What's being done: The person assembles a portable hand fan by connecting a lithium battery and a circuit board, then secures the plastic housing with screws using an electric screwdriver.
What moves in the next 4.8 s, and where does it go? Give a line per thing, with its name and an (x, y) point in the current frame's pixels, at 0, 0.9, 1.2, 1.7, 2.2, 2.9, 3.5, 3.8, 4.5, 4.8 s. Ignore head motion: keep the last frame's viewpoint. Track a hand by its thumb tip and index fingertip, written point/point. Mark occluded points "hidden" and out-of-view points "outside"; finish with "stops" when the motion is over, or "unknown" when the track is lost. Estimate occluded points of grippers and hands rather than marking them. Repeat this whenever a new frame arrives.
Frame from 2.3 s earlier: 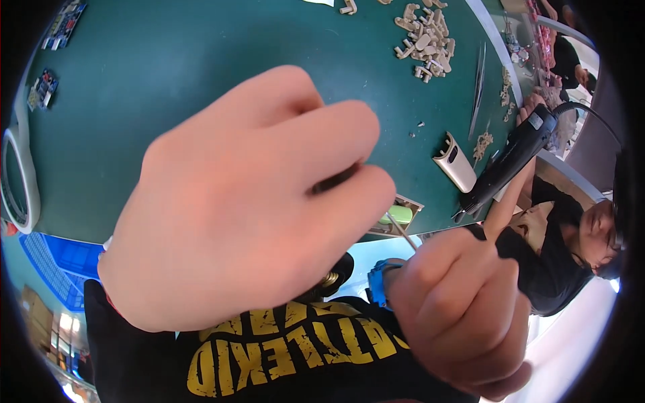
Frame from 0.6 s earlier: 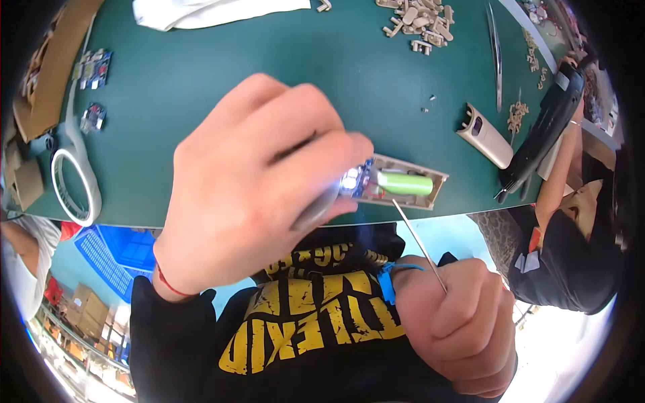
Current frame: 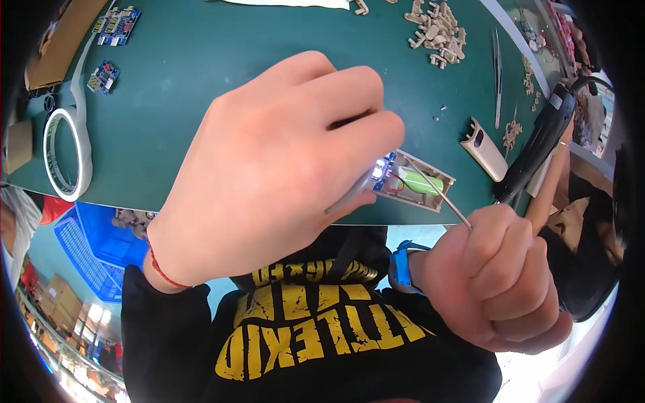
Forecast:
beige hand fan body: (391, 176) (391, 177) (397, 160) (387, 163) (389, 166) (388, 170) (392, 169) (401, 178) (394, 171) (391, 168)
small black-handled screwdriver: (456, 211) (449, 185) (441, 157) (510, 216) (450, 175) (450, 181) (436, 222) (441, 222) (449, 242) (447, 246)
left hand: (341, 185)/(377, 142) (334, 168)/(361, 135) (346, 178)/(374, 146) (349, 170)/(364, 132) (344, 170)/(367, 131) (338, 178)/(370, 142) (342, 170)/(377, 137) (336, 175)/(364, 138) (365, 195)/(371, 148) (351, 189)/(357, 142)
right hand: (561, 316)/(498, 311) (607, 257)/(519, 299) (588, 207)/(519, 267) unknown

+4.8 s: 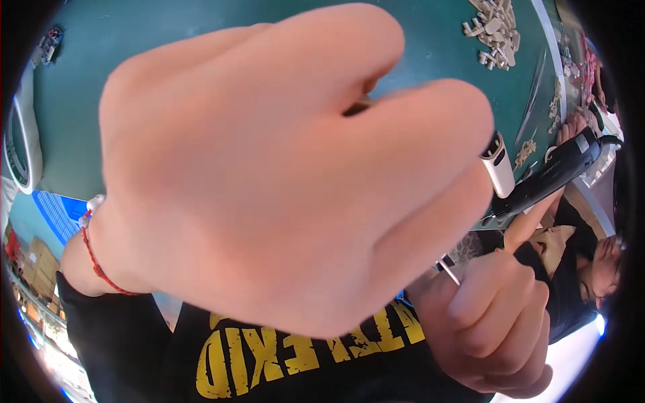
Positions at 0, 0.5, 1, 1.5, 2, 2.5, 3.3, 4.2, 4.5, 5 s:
beige hand fan body: (416, 180) (410, 172) (385, 173) (407, 179) (410, 196) (412, 193) (418, 194) (396, 178) (383, 182) (380, 168)
beige handle cover: (499, 167) (499, 167) (499, 167) (506, 178) (495, 197) (490, 173) (506, 165) (435, 201) (423, 202) (416, 185)
small black-handled screwdriver: (451, 275) (519, 154) (536, 77) (538, 104) stops
left hand: (363, 196)/(393, 151) (353, 188)/(398, 139) (341, 181)/(392, 156) (362, 180)/(411, 157) (369, 197)/(417, 181) (371, 195)/(423, 178) (371, 191)/(435, 173) (371, 215)/(458, 158) (368, 206)/(418, 166) (360, 193)/(408, 157)
right hand: (533, 397)/(492, 360) (570, 280)/(579, 248) (517, 118)/(526, 106) (489, 178)/(523, 148) (519, 174)/(499, 135) (502, 147)/(486, 126) (514, 151)/(504, 125) (416, 217)/(456, 182) (405, 215)/(439, 176) (414, 227)/(445, 170)

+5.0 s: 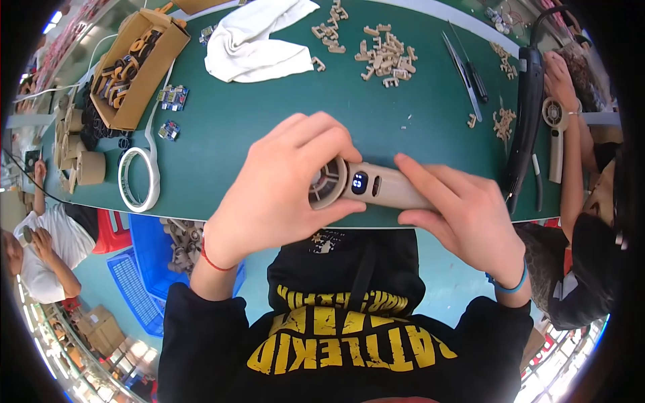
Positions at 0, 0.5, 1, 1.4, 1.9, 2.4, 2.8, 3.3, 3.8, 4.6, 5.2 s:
beige hand fan body: (351, 181) (350, 181) (356, 183) (367, 185) (383, 194) (366, 180) outside (353, 133) (385, 122) (385, 128) (392, 141)
beige handle cover: (391, 188) (389, 187) (398, 188) (406, 203) (412, 217) (380, 207) (368, 191) (350, 169) (378, 163) (380, 166) (382, 180)
small beige switch button: (472, 121) (472, 121) (472, 121) (472, 121) (472, 121) (472, 121) (469, 122) (445, 136) (407, 158) (422, 167) (400, 169)
left hand: (347, 202)/(350, 162) (351, 210)/(351, 161) (350, 204)/(352, 162) (364, 211)/(376, 154) (383, 219)/(403, 159) (405, 225)/(409, 167) (222, 393)/(217, 338) (360, 171)/(375, 151) (394, 179)/(402, 131) (396, 174)/(401, 133) (399, 186)/(397, 145)
right hand: (412, 225)/(405, 168) (411, 221)/(406, 162) (408, 215)/(403, 168) (415, 229)/(418, 187) (406, 237)/(427, 206) (408, 219)/(391, 197) (480, 136)/(478, 117) (467, 155)/(462, 143) (416, 175)/(411, 149) (423, 171)/(418, 147) (402, 180)/(406, 160)

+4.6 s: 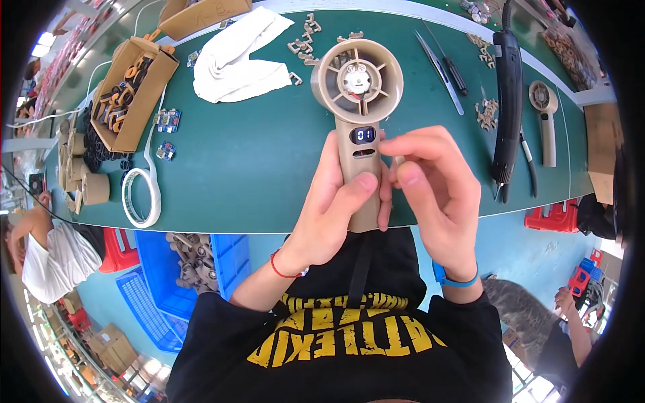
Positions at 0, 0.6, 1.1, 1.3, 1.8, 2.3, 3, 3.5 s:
beige hand fan body: (360, 131) (367, 142) (375, 158) (373, 157) (371, 152) (373, 148) (313, 235) (363, 268)
beige handle cover: (361, 168) (364, 180) (363, 189) (364, 186) (366, 182) (362, 180) hidden hidden
black electric screwdriver: (508, 109) (508, 109) (508, 109) (508, 109) (508, 109) (508, 109) (508, 109) (532, 99)
small beige switch button: (396, 164) (375, 169) hidden hidden hidden hidden hidden hidden
left hand: (373, 174)/(377, 134) (377, 184)/(374, 146) (364, 188)/(374, 156) (360, 181)/(374, 153) (363, 173)/(375, 143) (374, 188)/(376, 155) (273, 206)/(275, 153) (383, 274)/(376, 287)
right hand: (400, 168)/(391, 145) (379, 179)/(382, 160) (375, 191)/(384, 154) (371, 191)/(376, 149) (374, 189)/(371, 140) (373, 180)/(370, 138) (393, 281)/(395, 207) (545, 72)/(517, 38)

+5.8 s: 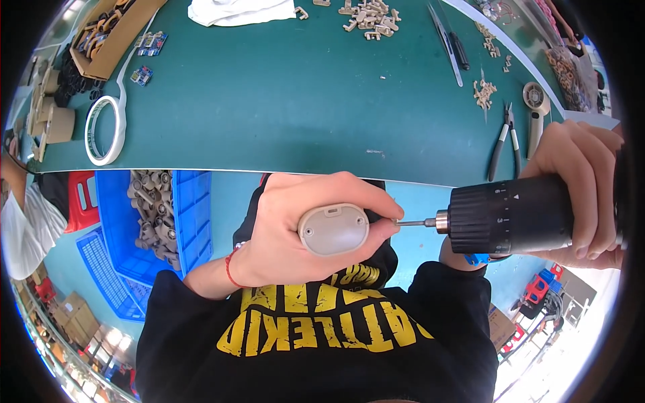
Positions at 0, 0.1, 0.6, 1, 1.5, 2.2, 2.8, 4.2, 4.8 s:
beige hand fan body: (334, 229) (338, 234) (340, 214) (354, 218) (365, 219) (330, 206) (321, 167) (343, 216) (350, 233)
black electric screwdriver: (534, 214) (531, 213) (542, 213) (504, 212) (502, 199) (509, 89) (538, 155) (511, 214) (500, 207)
left hand: (386, 230)/(393, 211) (386, 229)/(392, 214) (381, 245)/(382, 184) (376, 233)/(365, 212) (383, 230)/(364, 222) (366, 221)/(343, 210) (375, 175)/(375, 138) (371, 220)/(359, 204) (377, 239)/(360, 222)

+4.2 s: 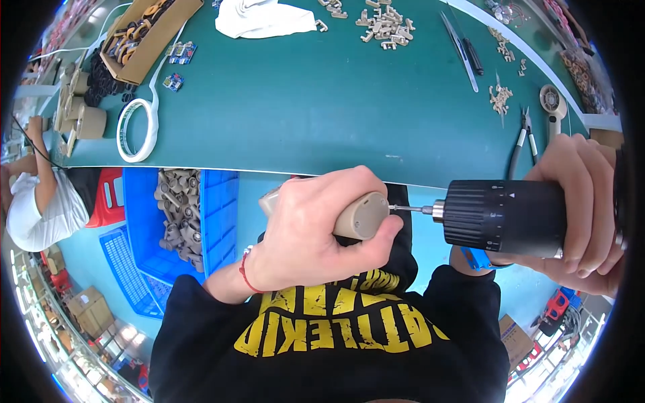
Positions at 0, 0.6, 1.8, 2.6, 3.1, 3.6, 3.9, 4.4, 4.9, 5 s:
beige hand fan body: (359, 217) (365, 233) (266, 225) (442, 45) hidden (552, 166) (578, 85) (597, 189) (566, 142) (525, 156)
black electric screwdriver: (526, 218) (516, 210) (499, 52) hidden hidden (499, 71) (499, 71) (499, 71) hidden hidden
left hand: (386, 221)/(374, 205) (392, 239)/(375, 223) (229, 118)/(250, 161) (393, 255)/(379, 248) (345, 111)/(333, 124) (333, 106)/(320, 122) (334, 104)/(323, 120) (334, 109)/(321, 126) (164, 111)/(152, 88) unknown
right hand: (609, 257)/(603, 258) (611, 214)/(602, 217) (547, 128)/(515, 77) (453, 19)/(406, 20) unknown

